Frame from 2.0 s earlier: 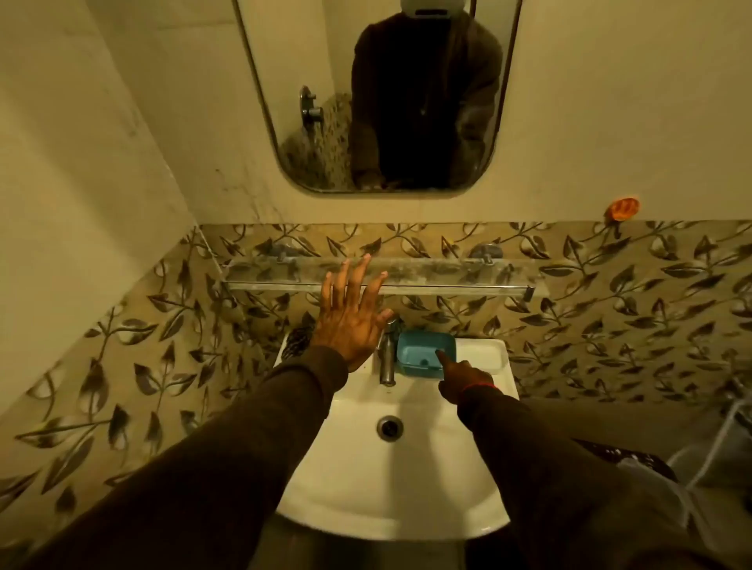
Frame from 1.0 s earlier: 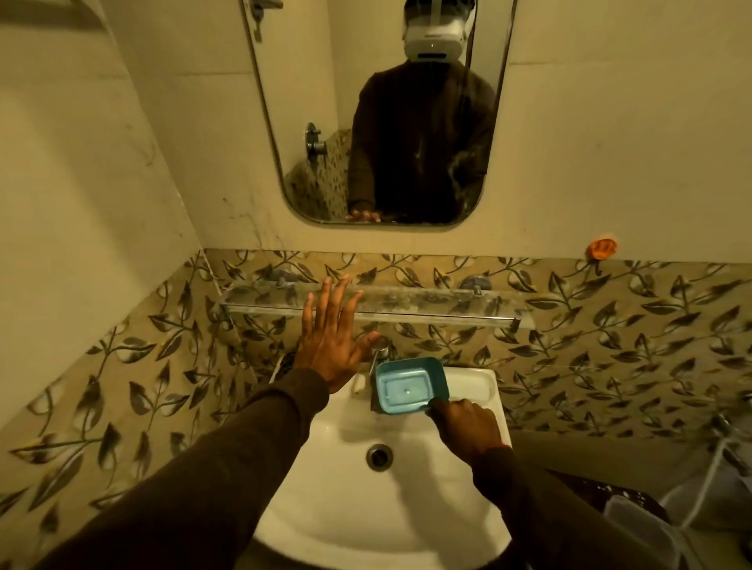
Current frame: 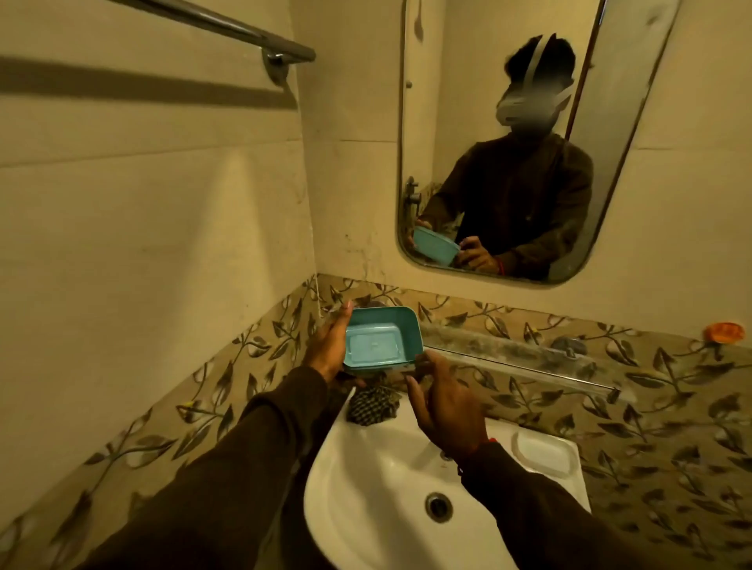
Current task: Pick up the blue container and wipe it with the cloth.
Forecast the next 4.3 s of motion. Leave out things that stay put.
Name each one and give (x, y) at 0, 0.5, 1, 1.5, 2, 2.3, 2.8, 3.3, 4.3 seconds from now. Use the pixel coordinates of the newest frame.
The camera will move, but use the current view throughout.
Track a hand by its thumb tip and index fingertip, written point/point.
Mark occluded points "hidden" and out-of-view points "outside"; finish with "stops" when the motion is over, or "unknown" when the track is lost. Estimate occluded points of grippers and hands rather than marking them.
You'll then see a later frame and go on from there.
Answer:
blue plastic container: (382, 340) (343, 348) (343, 343) (344, 332) (392, 338) (427, 334) (441, 347) (452, 362) (447, 357)
checkered cloth: (372, 404) (364, 399) (359, 403) (361, 384) (424, 326) (423, 336) (430, 350) (458, 362) (419, 377)
left hand: (350, 302)/(368, 322) (312, 312)/(326, 332) (312, 310)/(324, 329) (310, 299)/(322, 317) (363, 307)/(373, 327) (409, 317)/(436, 334) (424, 326)/(459, 349) (437, 340)/(471, 361) (425, 350)/(463, 367)
right hand: (407, 380)/(416, 355) (373, 407)/(374, 390) (362, 413)/(373, 382) (358, 396)/(368, 370) (426, 340)/(428, 313) (430, 339)/(429, 310) (428, 367)/(414, 341) (457, 368)/(453, 339) (426, 369)/(414, 357)

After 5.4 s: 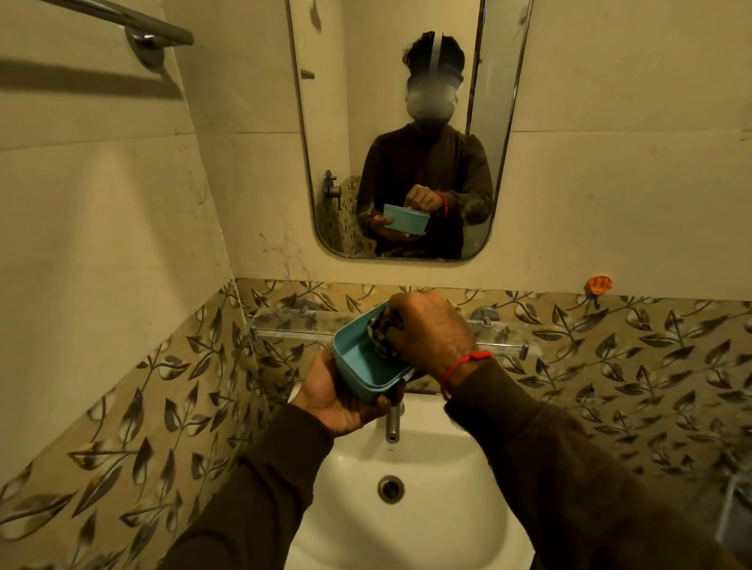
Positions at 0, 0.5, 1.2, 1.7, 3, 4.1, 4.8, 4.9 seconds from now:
blue plastic container: (372, 351) (378, 350) (379, 333) (363, 344) (367, 350) (356, 365) (378, 362) (377, 367)
checkered cloth: (384, 330) (390, 317) (363, 367) (377, 332) (375, 326) (370, 344) (353, 376) (352, 391)
left hand: (356, 336)/(402, 352) (358, 331)/(403, 350) (354, 314)/(382, 320) (336, 321)/(381, 325) (344, 327)/(392, 355) (335, 337)/(380, 359) (344, 341)/(396, 369) (350, 343)/(399, 372)
right hand: (383, 327)/(385, 313) (386, 321)/(395, 290) (356, 374)/(345, 327) (389, 322)/(376, 310) (400, 368)/(362, 329) (395, 319)/(385, 317) (356, 393)/(335, 361) (366, 398)/(339, 380)

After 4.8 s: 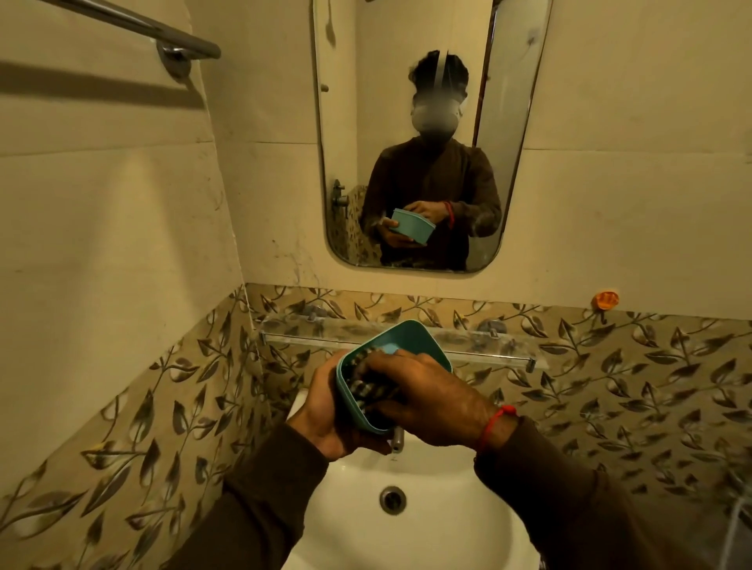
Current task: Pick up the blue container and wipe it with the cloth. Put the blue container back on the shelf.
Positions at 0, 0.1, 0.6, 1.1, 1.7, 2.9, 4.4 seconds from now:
blue plastic container: (391, 370) (390, 375) (386, 374) (389, 376) (362, 354) (377, 371) (360, 316)
checkered cloth: (368, 383) (367, 398) (401, 355) (365, 399) (439, 310) (443, 357) (482, 365)
left hand: (359, 349)/(409, 377) (364, 351)/(411, 381) (365, 345)/(406, 368) (365, 344)/(397, 358) (341, 346)/(379, 371) (350, 312)/(382, 339) (360, 326)/(344, 295)
right hand: (370, 400)/(351, 367) (380, 405)/(355, 386) (401, 383)/(387, 331) (378, 400)/(354, 371) (461, 287)/(427, 278) (423, 354)/(425, 339) (490, 326)/(479, 334)

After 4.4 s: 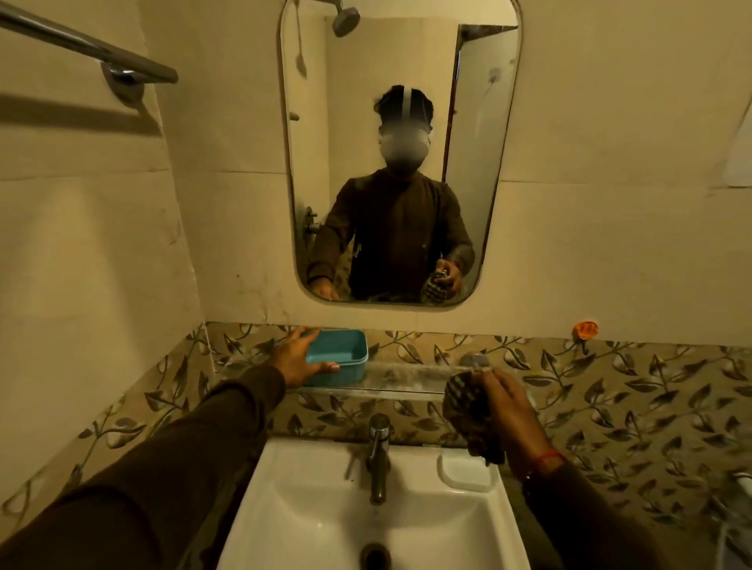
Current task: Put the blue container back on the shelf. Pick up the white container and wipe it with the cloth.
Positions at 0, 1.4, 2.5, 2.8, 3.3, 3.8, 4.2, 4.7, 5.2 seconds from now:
checkered cloth: (471, 413) hidden hidden (420, 453) (436, 401) (386, 432) (386, 387) (408, 367) (385, 398)
white shallow container: (465, 470) (465, 456) (409, 407) (390, 406) (389, 410) (391, 422) (390, 405) (409, 406) (393, 366)
left hand: (335, 369)/(317, 333) (345, 391)/(347, 367) (393, 375)/(425, 397) (372, 381)/(412, 389) (364, 366)/(411, 372) (368, 382)/(422, 405) (370, 357)/(419, 373) (388, 345)/(432, 354) (363, 325)/(407, 323)
right hand: (478, 369)/(466, 378) (455, 477)/(458, 463) (410, 457)/(412, 440) (405, 456)/(411, 425) (450, 342)/(440, 350) (387, 454)/(369, 415) (377, 401)/(371, 373) (400, 370)/(401, 343) (382, 413)/(372, 383)

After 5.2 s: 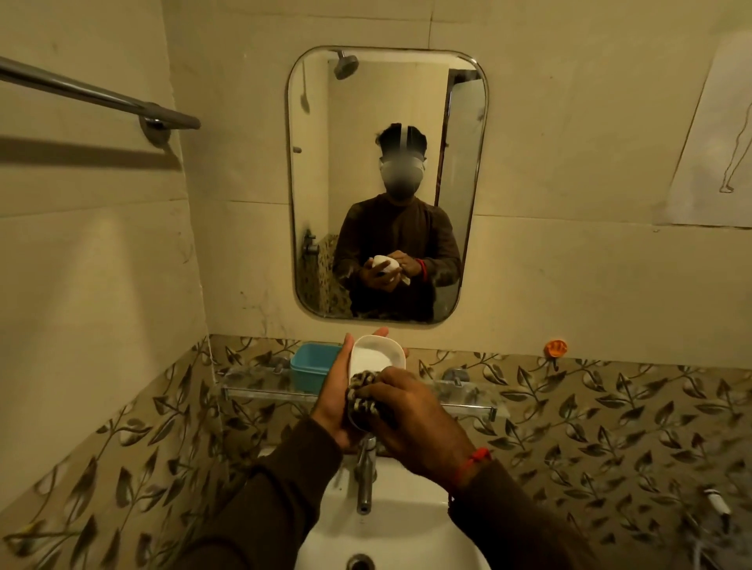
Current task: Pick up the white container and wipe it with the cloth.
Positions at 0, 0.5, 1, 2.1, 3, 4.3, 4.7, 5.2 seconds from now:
checkered cloth: (365, 397) (383, 350) (366, 387) (391, 363) (399, 386) (380, 385) (385, 427) (392, 410)
white shallow container: (376, 374) (381, 381) (375, 380) (371, 377) (376, 386) (371, 391) (386, 377) (377, 387)
left hand: (351, 337)/(389, 336) (369, 333)/(409, 345) (356, 336)/(399, 345) (358, 335)/(409, 340) (370, 336)/(407, 343) (374, 354)/(406, 356) (365, 347)/(402, 350) (363, 343)/(393, 345)
right hand: (362, 409)/(355, 385) (376, 358)/(378, 337) (367, 406)/(360, 378) (387, 341)/(390, 325) (388, 367)/(393, 340) (377, 378)/(368, 349) (379, 420)/(362, 404) (387, 403)/(392, 365)

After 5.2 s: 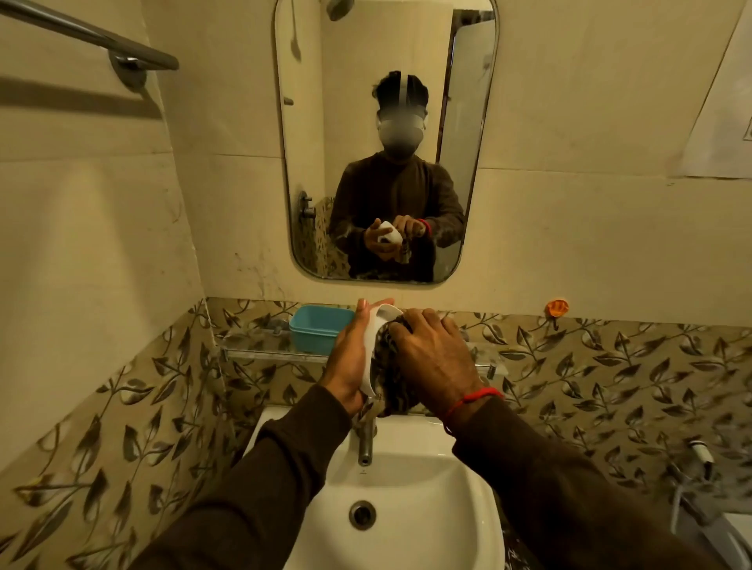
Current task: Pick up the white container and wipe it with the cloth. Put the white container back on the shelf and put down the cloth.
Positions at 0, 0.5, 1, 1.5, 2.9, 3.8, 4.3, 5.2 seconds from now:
checkered cloth: (392, 367) (391, 347) (388, 344) (396, 355) (429, 441) (444, 398) (441, 365) (438, 357)
white shallow container: (377, 344) (364, 333) (371, 350) (368, 351) (345, 342) (396, 327) (389, 324) (381, 334)
left hand: (362, 301)/(393, 304) (346, 299)/(394, 303) (358, 304)/(402, 310) (361, 299)/(409, 311) (309, 318)/(335, 299) (356, 326)/(366, 304) (349, 352)/(354, 339) (361, 367)/(370, 361)
right hand: (388, 360)/(392, 323) (386, 317)/(384, 314) (383, 329)/(381, 306) (386, 329)/(381, 302) (403, 347)/(402, 361) (433, 333)/(430, 346) (417, 322)/(424, 323) (423, 306)/(434, 323)

